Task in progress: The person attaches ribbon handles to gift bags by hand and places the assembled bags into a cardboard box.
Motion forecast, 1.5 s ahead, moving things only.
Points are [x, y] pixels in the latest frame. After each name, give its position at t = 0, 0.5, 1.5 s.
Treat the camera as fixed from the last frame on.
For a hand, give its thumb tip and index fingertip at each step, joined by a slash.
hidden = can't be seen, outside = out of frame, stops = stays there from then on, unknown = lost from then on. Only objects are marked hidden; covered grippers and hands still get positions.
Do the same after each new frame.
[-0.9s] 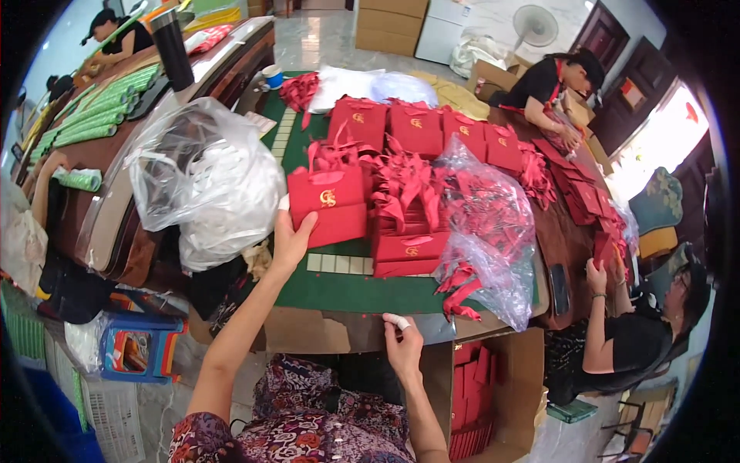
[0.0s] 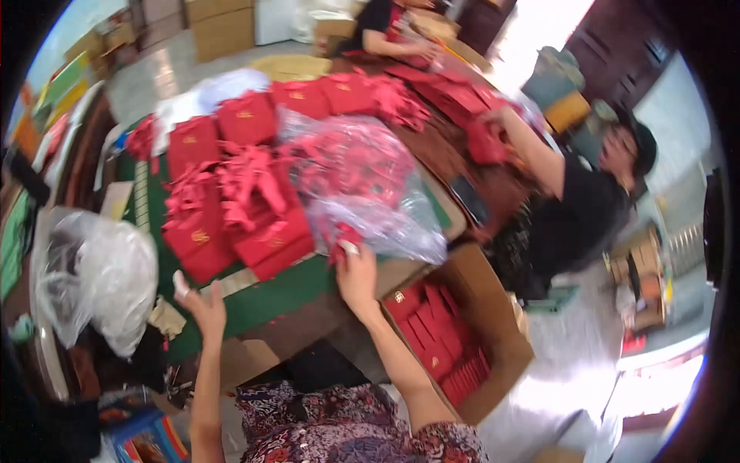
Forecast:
left hand: [211, 283]/[178, 272] [297, 358]/[296, 342] [371, 386]/[379, 379]
right hand: [340, 258]/[344, 242] [382, 344]/[387, 334] [460, 355]/[481, 351]

